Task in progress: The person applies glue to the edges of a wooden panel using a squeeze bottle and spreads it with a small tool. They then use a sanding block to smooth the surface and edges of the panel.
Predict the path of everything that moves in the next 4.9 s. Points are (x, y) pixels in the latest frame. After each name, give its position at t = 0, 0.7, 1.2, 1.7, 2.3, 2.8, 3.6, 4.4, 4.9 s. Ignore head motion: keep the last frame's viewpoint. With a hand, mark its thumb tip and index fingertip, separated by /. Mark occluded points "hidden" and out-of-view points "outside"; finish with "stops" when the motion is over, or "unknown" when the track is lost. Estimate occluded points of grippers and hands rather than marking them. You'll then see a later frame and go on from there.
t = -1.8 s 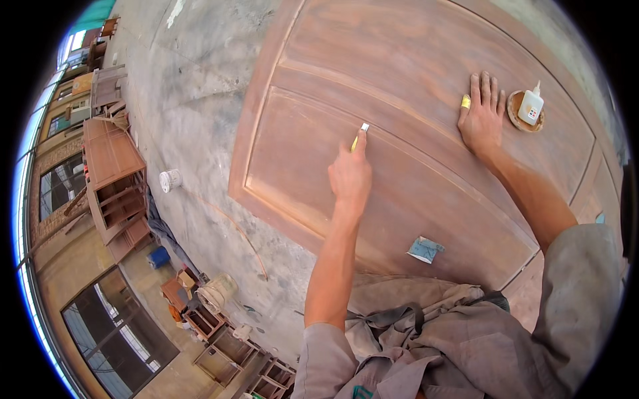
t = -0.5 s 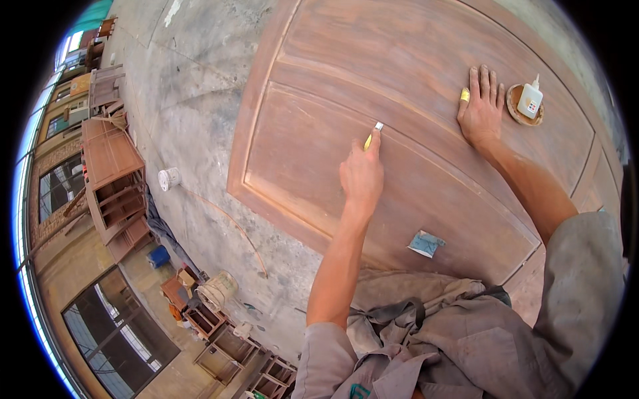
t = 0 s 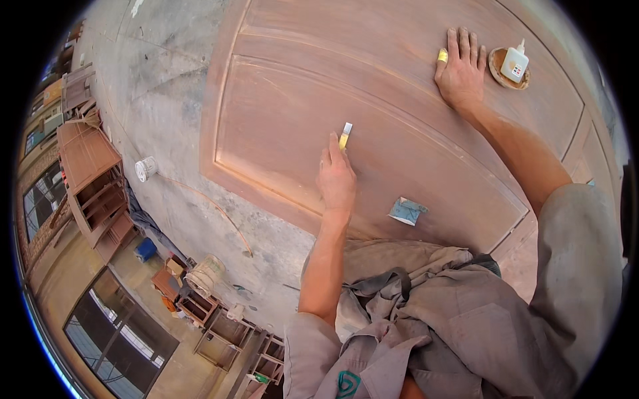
yellow-handled scraper knife: (343, 141) (339, 170) stops
folded blue sandpaper: (406, 211) (415, 195) (394, 161) (399, 151) (263, 79) (316, 85) (284, 75) (234, 171) (249, 192)
left hand: (345, 159)/(339, 140) (405, 192)/(400, 180) (384, 161)/(387, 156) (401, 159)/(397, 148) (274, 85)/(266, 77) (334, 97)/(326, 78) (304, 84)/(296, 69) (249, 165)/(235, 156) (268, 178)/(248, 174)
right hand: (444, 51)/(453, 27) (445, 51)/(454, 28) (444, 52)/(451, 26) (444, 50)/(452, 26) (443, 53)/(451, 28) (445, 53)/(453, 28) (456, 61)/(460, 31) (456, 48)/(458, 24) (460, 42)/(464, 21)

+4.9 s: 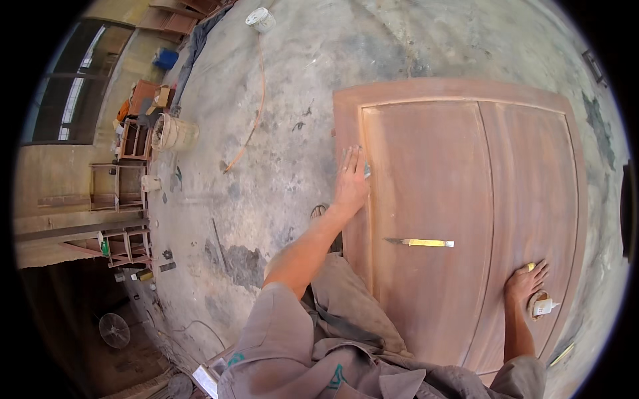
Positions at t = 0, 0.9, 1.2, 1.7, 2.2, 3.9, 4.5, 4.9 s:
folded blue sandpaper: (360, 166) (350, 117) (352, 102) (350, 100) (353, 112) (351, 222) (272, 284) (285, 271)
white glue squeeze bottle: (543, 307) (543, 307) (543, 307) (543, 307) (543, 307) (543, 307) (544, 299) (533, 255)
small bowl of wood filler: (537, 304) (537, 304) (537, 304) (537, 304) (537, 304) (537, 304) (539, 292) (524, 251)
left hand: (366, 172)/(361, 150) (349, 118)/(346, 99) (352, 107)/(346, 88) (355, 105)/(349, 88) (360, 129)/(360, 108) (355, 225)/(354, 207) (276, 283)/(272, 269) (286, 268)/(282, 256)
right hand: (532, 265)/(546, 260) (533, 269)/(548, 265) (531, 271)/(547, 263) (530, 268)/(545, 261) (532, 268)/(546, 262) (525, 254)/(543, 249) (529, 294)/(535, 290) (518, 259)/(522, 247)

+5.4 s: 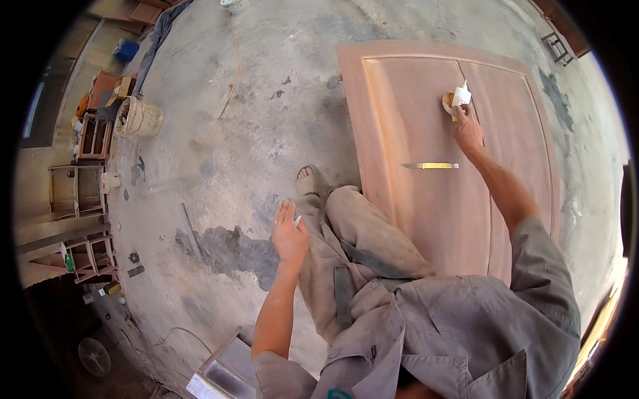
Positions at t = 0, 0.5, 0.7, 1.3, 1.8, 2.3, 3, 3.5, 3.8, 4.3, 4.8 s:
folded blue sandpaper: (297, 219) (300, 213) (287, 207) (284, 185) (289, 181) (291, 175) stops
white glue squeeze bottle: (461, 97) (461, 101) (461, 101) (461, 101) (461, 101) (461, 101) (461, 101) (466, 104) (478, 105) (456, 113) (420, 162)
left hand: (300, 220)/(291, 203) (298, 223)/(309, 203) (290, 207)/(299, 188) (286, 190)/(287, 172) (292, 182)/(289, 167) (294, 177)/(291, 164) stops
right hand: (459, 121)/(457, 107) (449, 168)/(448, 146) (446, 171)/(446, 151) (442, 157)/(436, 135) (425, 171)/(408, 152) (422, 162)/(408, 144) (476, 161)/(477, 149) (462, 109)/(468, 104) (476, 111)/(479, 107) (460, 123)/(459, 111) (428, 172)/(422, 161)

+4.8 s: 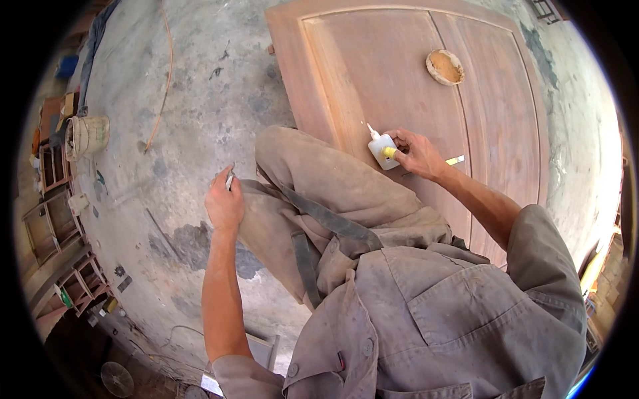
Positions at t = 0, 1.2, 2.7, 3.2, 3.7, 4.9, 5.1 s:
folded blue sandpaper: (230, 180) (229, 181) (224, 185) (225, 185) (226, 186) (225, 189) (223, 191)
white glue squeeze bottle: (383, 150) (382, 147) (392, 166) (392, 165) (385, 129) (455, 65) (455, 66)
right hand: (395, 153)/(387, 140) (390, 146)/(384, 137) (398, 164)/(390, 157) (398, 164)/(391, 156) (396, 132)/(386, 121) (461, 72)/(464, 69) (462, 69)/(463, 69)

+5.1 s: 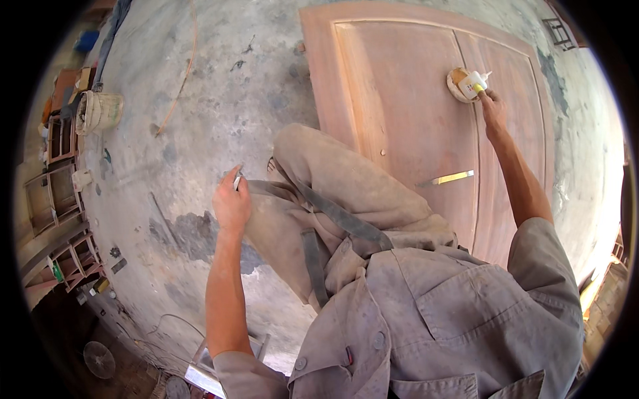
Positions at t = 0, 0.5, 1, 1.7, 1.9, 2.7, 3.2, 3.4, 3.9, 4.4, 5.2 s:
folded blue sandpaper: (237, 181) (236, 180) (234, 183) (414, 151) (416, 162) (401, 154) (386, 148) (387, 153) (393, 128) (383, 135) (384, 121)
left hand: (242, 178)/(238, 165) (240, 178)/(237, 166) (239, 178)/(233, 166) (254, 161)/(244, 144) (226, 195)/(220, 186) (230, 186)/(229, 182) stops
right hand: (478, 88)/(479, 89) (476, 94)/(477, 98) (456, 125)/(456, 111) (425, 162)/(410, 137) (427, 189)/(414, 168) (412, 176)/(398, 152) (394, 176)/(381, 154) (399, 171)/(384, 151) (407, 136)/(392, 112) (394, 153)/(382, 133) (400, 142)/(380, 124)

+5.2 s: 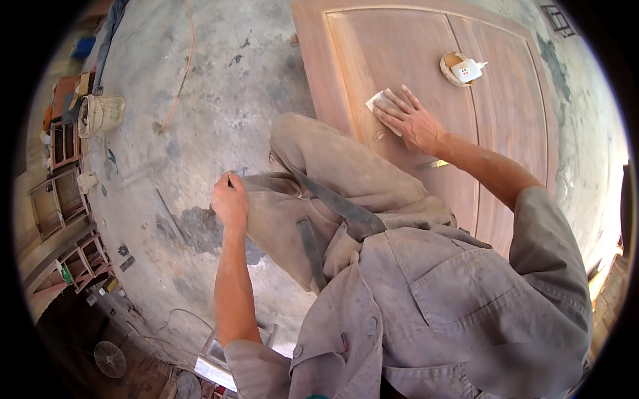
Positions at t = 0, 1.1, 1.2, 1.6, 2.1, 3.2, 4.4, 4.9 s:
yellow-handled scraper knife: (438, 164) (438, 164) (438, 164) (438, 164) (443, 155) (399, 160) (396, 152) (394, 146)
folded blue sandpaper: (380, 106) (393, 152) (413, 148) (390, 148) (236, 160) stops
left hand: (233, 175)/(233, 175) (232, 176)/(229, 172) (234, 173)/(229, 165) (375, 136)/(371, 122) (226, 168)/(222, 164) (224, 173)/(220, 170) (228, 169)/(222, 166) (229, 170)/(224, 166)
right hand: (398, 127)/(376, 109) (417, 173)/(393, 166) (424, 155)/(413, 134) (398, 131)/(391, 123) (449, 150)/(456, 160) (404, 177)/(390, 152) (403, 169)/(388, 142) (402, 165)/(388, 138)

